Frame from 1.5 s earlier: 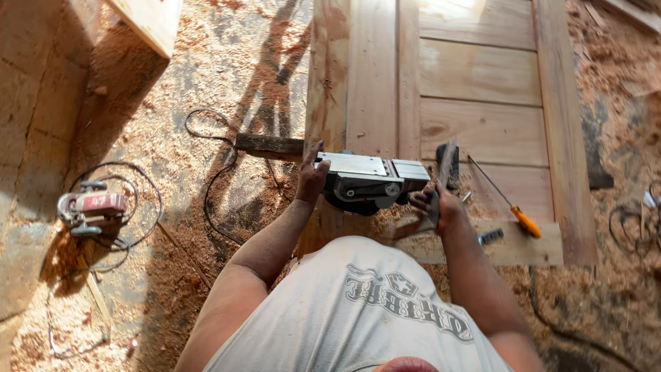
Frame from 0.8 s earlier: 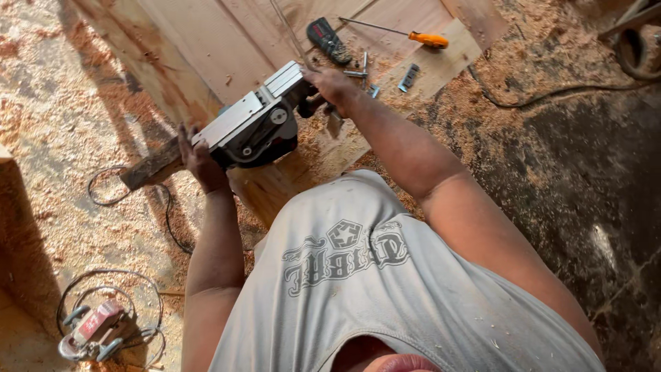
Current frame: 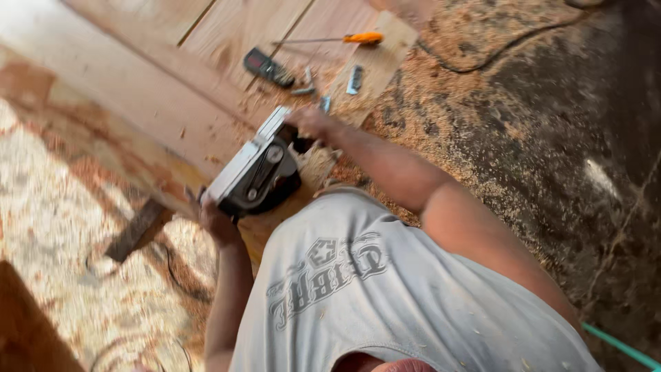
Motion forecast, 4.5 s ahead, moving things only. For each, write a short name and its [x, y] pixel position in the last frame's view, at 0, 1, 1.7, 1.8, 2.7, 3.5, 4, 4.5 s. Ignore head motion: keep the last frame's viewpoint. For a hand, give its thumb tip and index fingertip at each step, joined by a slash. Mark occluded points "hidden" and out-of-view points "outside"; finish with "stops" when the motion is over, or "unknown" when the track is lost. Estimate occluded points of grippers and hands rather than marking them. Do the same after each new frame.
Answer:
silver electric hand planer: [255, 170] [231, 217] [263, 212] [262, 210] [263, 210] [262, 208] stops
steel ruler: [248, 123] hidden [254, 175] [254, 172] stops
left hand: [206, 197]/[187, 184] [220, 179]/[215, 168] [220, 204]/[223, 205] [222, 203]/[225, 207] [221, 202]/[224, 196] [224, 204]/[224, 191] [222, 202]/[225, 189] [219, 200]/[224, 186]
right hand: [283, 114]/[285, 116] [245, 153]/[239, 157] [297, 210]/[292, 204] [293, 208]/[286, 202] [296, 204]/[300, 201] [299, 204]/[301, 201] [297, 201]/[297, 199] [296, 201]/[297, 195]

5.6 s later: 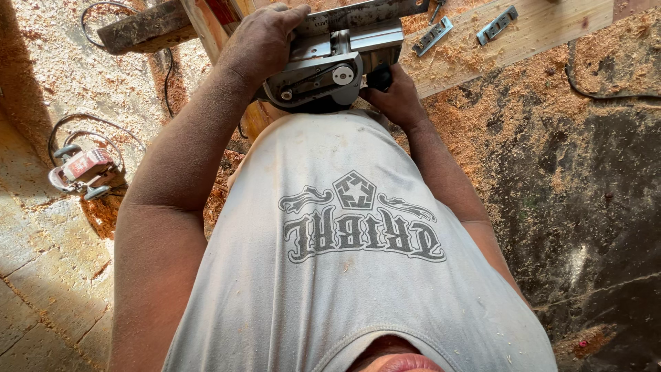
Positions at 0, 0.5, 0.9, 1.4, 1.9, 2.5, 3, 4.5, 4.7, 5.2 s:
steel ruler: [357, 14] [359, 15] [359, 16] [357, 18] [359, 18] [359, 18] [359, 18] [362, 16] [363, 23] [343, 7]
left hand: [292, 23]/[308, 7] [296, 23]/[308, 3] [297, 29]/[304, 9] [298, 29]/[304, 26] [297, 29]/[305, 22] [299, 29]/[308, 23] [292, 28]/[307, 17] [291, 34]/[309, 14] [290, 38]/[311, 19] [292, 19]/[306, 13]
right hand: [361, 92]/[377, 73] [359, 84]/[370, 73] [363, 91]/[367, 87] [365, 95]/[365, 90] [365, 94]/[370, 88] [364, 84]/[367, 82] [366, 90]/[377, 78] [366, 90]/[378, 75] [367, 90]/[378, 73] [367, 95]/[377, 80]

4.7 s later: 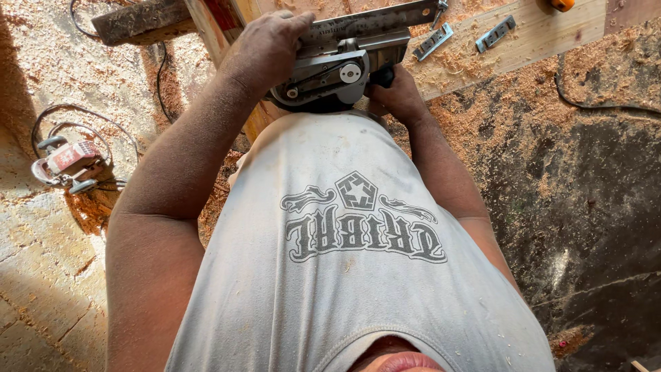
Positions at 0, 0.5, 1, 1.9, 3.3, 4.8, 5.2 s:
silver electric hand planer: [335, 65] [331, 62] [333, 64] [325, 66] hidden [278, 39] [279, 36]
steel ruler: [364, 22] [343, 4] [359, 15] outside hidden outside outside
left hand: [289, 34]/[310, 16] [291, 14]/[305, 9] [296, 30]/[311, 9] outside unknown
right hand: [365, 89]/[375, 72] [364, 94]/[374, 79] [367, 94]/[372, 87] [415, 83]/[412, 66] [296, 112]/[286, 80] [304, 45]/[299, 27] [301, 36]/[304, 26]

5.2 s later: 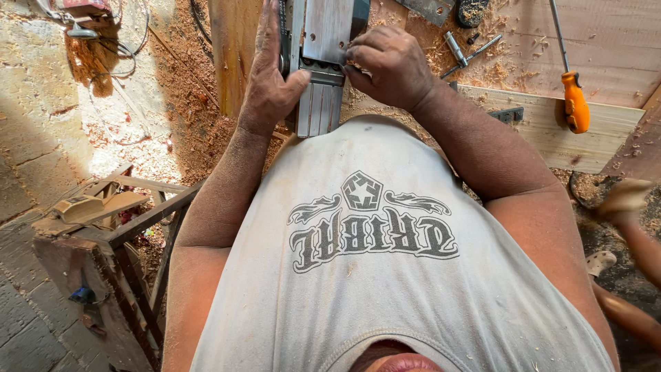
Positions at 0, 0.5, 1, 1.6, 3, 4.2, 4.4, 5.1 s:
silver electric hand planer: [323, 43] [318, 46] [317, 43] [314, 33] [309, 42] stops
left hand: [302, 75]/[269, 8] [292, 76]/[268, 7] [286, 73]/[262, 6] [279, 40]/[256, 3] [273, 46]/[243, 13] [275, 48]/[243, 14] stops
right hand: [345, 66]/[352, 58] [329, 72]/[339, 50] [337, 36]/[346, 34] [360, 75]/[353, 72] [329, 66]/[333, 67] [297, 66]/[301, 63] stops

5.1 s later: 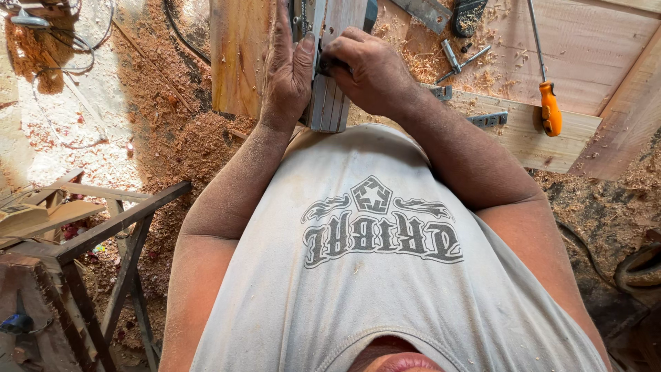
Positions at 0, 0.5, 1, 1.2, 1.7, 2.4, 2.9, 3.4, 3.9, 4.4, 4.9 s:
silver electric hand planer: [332, 39] [333, 42] [338, 43] [340, 43] [339, 44] [344, 44] [344, 37] [338, 36] [333, 40] [330, 41] [338, 21]
metal blade clamp plate with holes: [438, 94] [438, 94] [438, 94] [438, 94] [438, 94] [438, 94] [438, 94] [438, 94] [429, 92] [447, 90] [506, 53]
left hand: [307, 46]/[278, 9] [297, 40]/[278, 0] [297, 45]/[275, 4] [298, 45]/[278, 4] [298, 47]/[275, 4] [307, 50]/[287, 2] [312, 71]/[286, 9] [308, 62]/[288, 8] [303, 61]/[282, 7] [299, 62]/[276, 5] [306, 57]/outside
right hand: [332, 65]/[332, 59] [366, 73]/[363, 76] [358, 75]/[368, 65] [362, 72]/[370, 62] [413, 32]/[396, 46] [412, 19]/[389, 41] [417, 17]/[389, 39] [403, 127]/[392, 125] [450, 94]/[452, 81] [469, 92]/[472, 92] [603, 40]/[599, 43]

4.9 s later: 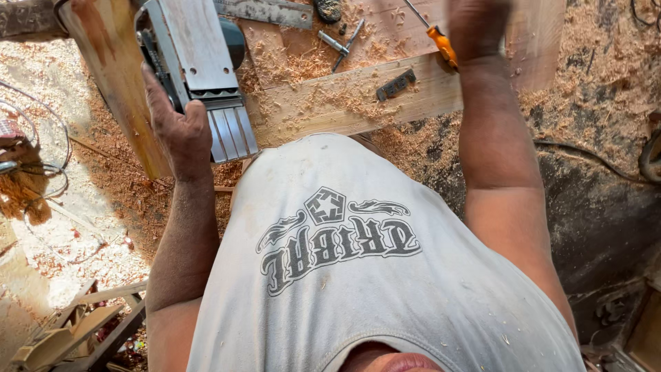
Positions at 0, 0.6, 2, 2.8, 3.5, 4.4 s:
silver electric hand planer: [202, 70] [208, 72] [197, 57] [179, 64] [191, 68] [197, 66]
metal blade clamp plate with holes: [371, 34] outside outside outside [273, 71] [205, 84]
left hand: [189, 111]/[139, 71] [199, 118]/[148, 77] [188, 92]/[133, 51] [164, 100]/[123, 57] [168, 88]/[115, 44] [173, 86]/[130, 45]
right hand: outside outside outside outside [289, 74]/[296, 75] [229, 83]/[239, 89]

